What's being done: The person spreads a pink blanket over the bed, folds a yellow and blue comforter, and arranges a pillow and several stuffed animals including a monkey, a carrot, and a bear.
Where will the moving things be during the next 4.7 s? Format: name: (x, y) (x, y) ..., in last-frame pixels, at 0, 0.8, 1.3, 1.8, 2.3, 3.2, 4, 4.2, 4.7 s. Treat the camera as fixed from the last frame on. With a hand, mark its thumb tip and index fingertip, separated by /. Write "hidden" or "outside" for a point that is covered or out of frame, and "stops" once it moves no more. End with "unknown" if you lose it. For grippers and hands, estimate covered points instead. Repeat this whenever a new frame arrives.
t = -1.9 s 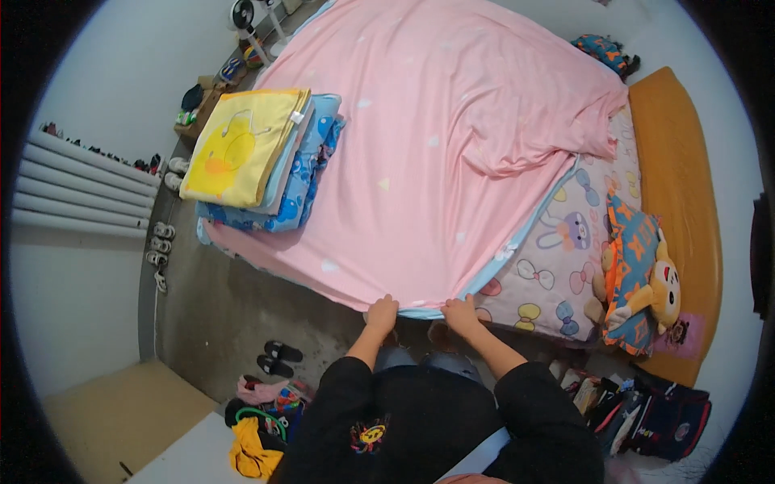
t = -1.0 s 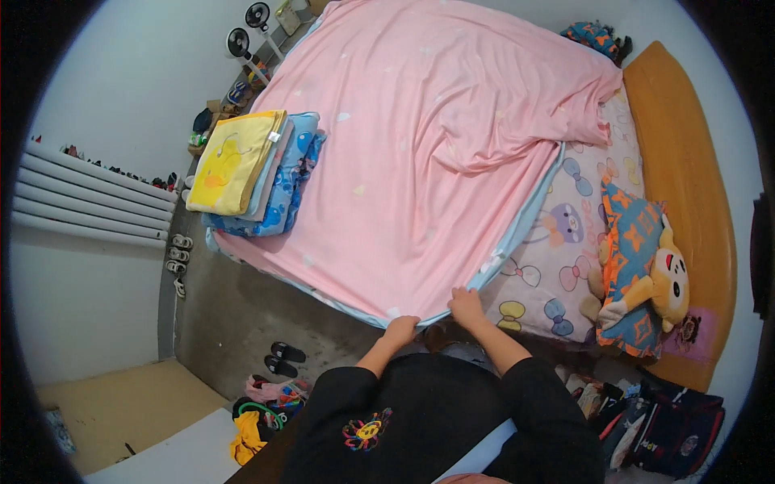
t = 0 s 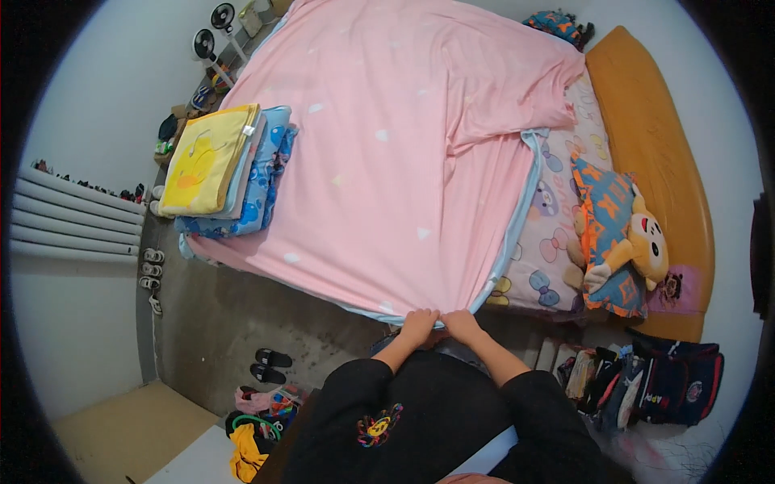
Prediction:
pink blanket with blue trim: (387, 133) (406, 149) (412, 142) (406, 144) (422, 144) (450, 141) (427, 139) (439, 137) (467, 129)
left hand: (433, 327)/(432, 323) (429, 317)/(428, 314) (460, 320)/(462, 317) (454, 333)/(459, 327) (491, 321)/(491, 307) (518, 318)/(515, 312) (498, 325)/(498, 320) (504, 319)/(501, 314) (541, 288)/(534, 287)
right hand: (446, 326)/(448, 324) (485, 298)/(484, 300) (476, 323)/(475, 318) (497, 305)/(496, 306) (500, 316)/(497, 315) (528, 315)/(526, 313) (536, 313)/(533, 317) (539, 304)/(536, 307) (572, 267)/(571, 259)

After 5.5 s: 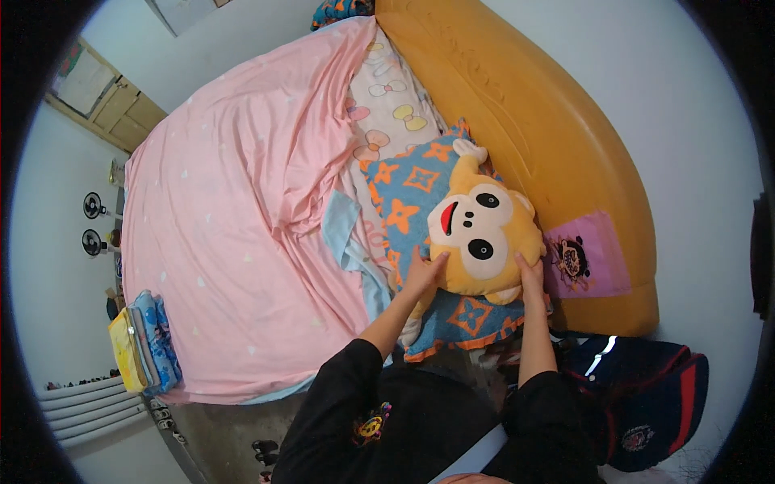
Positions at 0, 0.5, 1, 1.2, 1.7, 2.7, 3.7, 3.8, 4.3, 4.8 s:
yellow monkey plush: (482, 236) (467, 239) (289, 285) (249, 302) (225, 325) (224, 340) stops
blue and orange patterned pillow: (418, 212) (418, 212) (418, 212) (418, 212) (418, 212) (418, 212) (450, 240) (443, 240) (377, 265) (232, 304)
left hand: (446, 254)/(421, 246) (423, 264)/(423, 258) (276, 325)/(269, 317) (240, 338)/(237, 334) (222, 354)/(218, 350) (359, 322)/(338, 301) (435, 307)/(415, 288) (429, 304)/(410, 286) (332, 300)/(325, 283) (205, 346)/(199, 340)
right hand: (519, 253)/(529, 249) (502, 262)/(506, 252) (324, 291)/(328, 269) (274, 304)/(277, 284) (243, 340)/(248, 320) (399, 288)/(415, 267) (508, 256)/(522, 260) (509, 252)/(516, 260) (455, 251)/(452, 268) (267, 281)/(273, 283)

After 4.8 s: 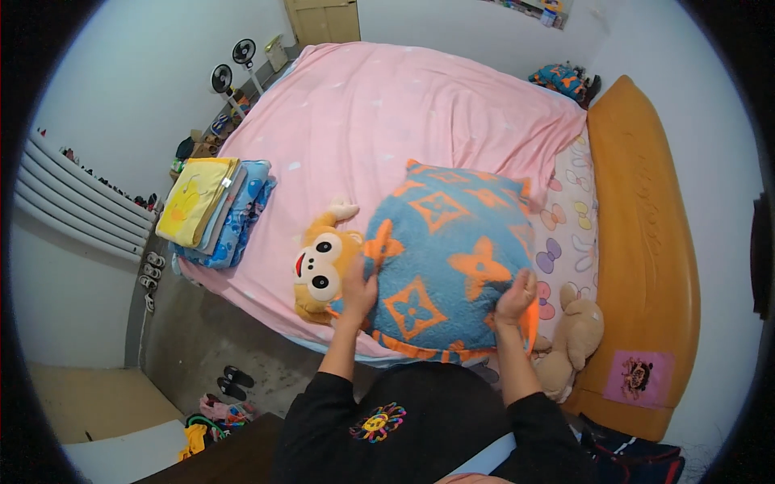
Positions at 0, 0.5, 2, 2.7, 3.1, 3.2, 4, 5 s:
blue and orange patterned pillow: (446, 258) (348, 248) (338, 260) stops
orange carrot plush: (533, 317) (533, 317) (526, 309) (520, 308) (475, 270) (458, 263) (356, 255) (390, 227)
tan bear plush: (574, 339) (574, 339) (593, 333) (583, 335) (559, 277) (545, 267) (432, 243) (432, 244)
left hand: (374, 271)/(372, 261) (309, 278)/(297, 267) (524, 339)/(506, 309) (511, 323)/(496, 297) (467, 299)/(444, 268) (452, 293)/(426, 262) (362, 282)/(333, 260) (433, 305)/(429, 274)
right hand: (526, 271)/(519, 274) (393, 264)/(393, 263) (544, 361)/(570, 361) (562, 358)/(580, 358) (545, 310)/(566, 299) (532, 299)/(554, 284) (417, 303)/(430, 279) (459, 338)/(469, 323)

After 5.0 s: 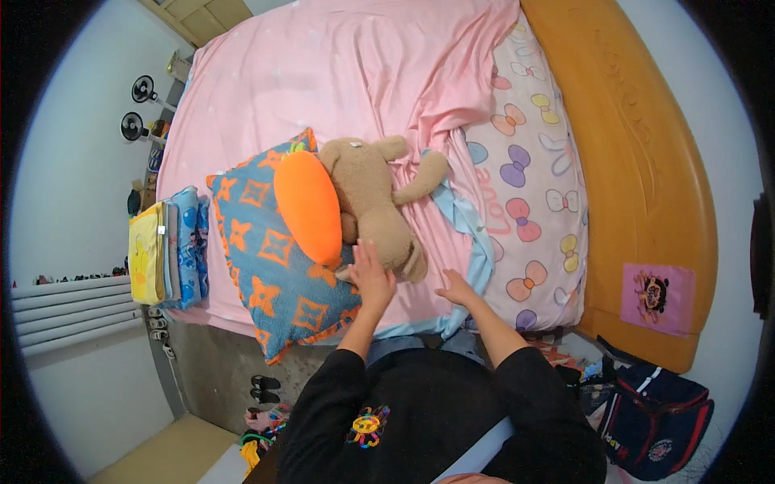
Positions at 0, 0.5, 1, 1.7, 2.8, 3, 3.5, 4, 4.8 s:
pink blanket with blue trim: (315, 115) (315, 115) (344, 119) (364, 126) (413, 200) (409, 183) (404, 161) (422, 156) (437, 164)
left hand: (384, 273)/(364, 244) (456, 321)/(454, 291) (462, 313)/(459, 299) (481, 353)/(481, 346) (442, 350)/(443, 331) (424, 348)/(422, 330) (479, 312)/(482, 296) (498, 287)/(488, 266) (515, 314)/(518, 309)
right hand: (433, 293)/(441, 270) (477, 303)/(482, 277) (477, 273)/(468, 265) (497, 322)/(497, 322) (515, 332)/(514, 330) (514, 331)/(511, 329) (514, 343)/(507, 328) (511, 296)/(513, 293) (509, 282)/(511, 268)

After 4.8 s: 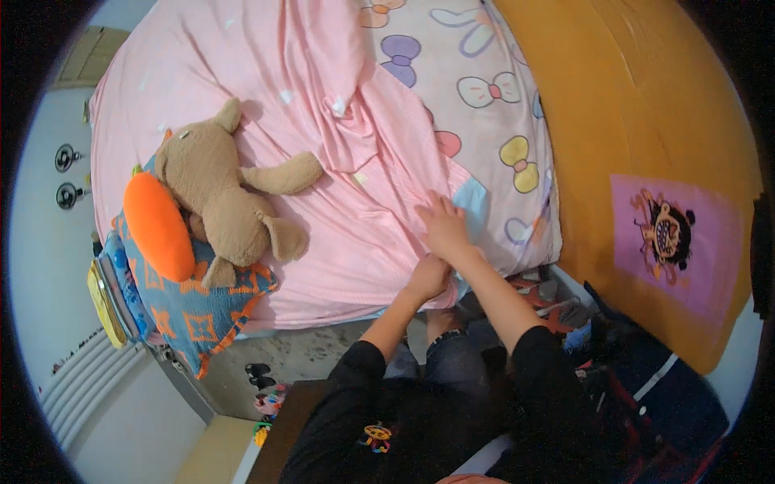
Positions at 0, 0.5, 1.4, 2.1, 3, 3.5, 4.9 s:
pink blanket with blue trim: (266, 109) (271, 116) (274, 114) (291, 115) (281, 110) (261, 98) (281, 70)
left hand: (447, 268)/(452, 259) (391, 276)/(399, 249) (398, 267)/(402, 244) (414, 266)/(419, 260) (413, 266)/(418, 258) (421, 256)/(427, 240) (482, 119)/(479, 109)
right hand: (425, 227)/(423, 207) (484, 238)/(487, 231) (505, 261)/(506, 257) (546, 282)/(547, 279) (483, 199)/(467, 178) (503, 201)/(492, 180) (491, 218)/(491, 190)

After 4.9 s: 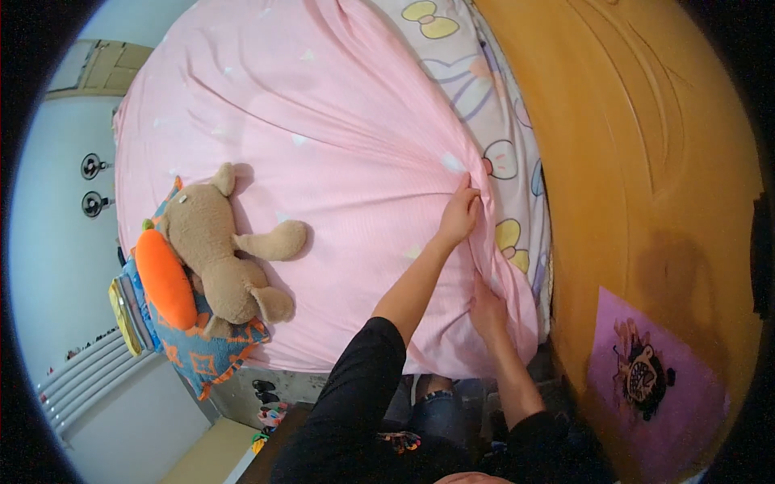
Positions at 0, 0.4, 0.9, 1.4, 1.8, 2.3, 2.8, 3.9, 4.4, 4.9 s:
pink blanket with blue trim: (266, 145) (284, 136) (278, 135) (257, 134) (249, 134) (281, 128) (320, 137) (348, 160) (311, 176) (279, 181)
left hand: (476, 198)/(475, 185) (477, 234)/(484, 212) (466, 251)/(475, 236) (402, 260)/(395, 240) (394, 234)/(378, 220) (473, 221)/(470, 231) (537, 217)/(535, 214) (477, 320)/(497, 296) (403, 376)/(415, 357) (384, 374)/(391, 366)
right hand: (476, 304)/(480, 273) (489, 293)/(499, 275) (463, 321)/(464, 316) (430, 340)/(433, 325) (431, 339)/(436, 325) (405, 318)/(415, 290) (500, 282)/(524, 260) (530, 326)/(548, 316) (461, 350)/(475, 335) (431, 361)/(433, 358)

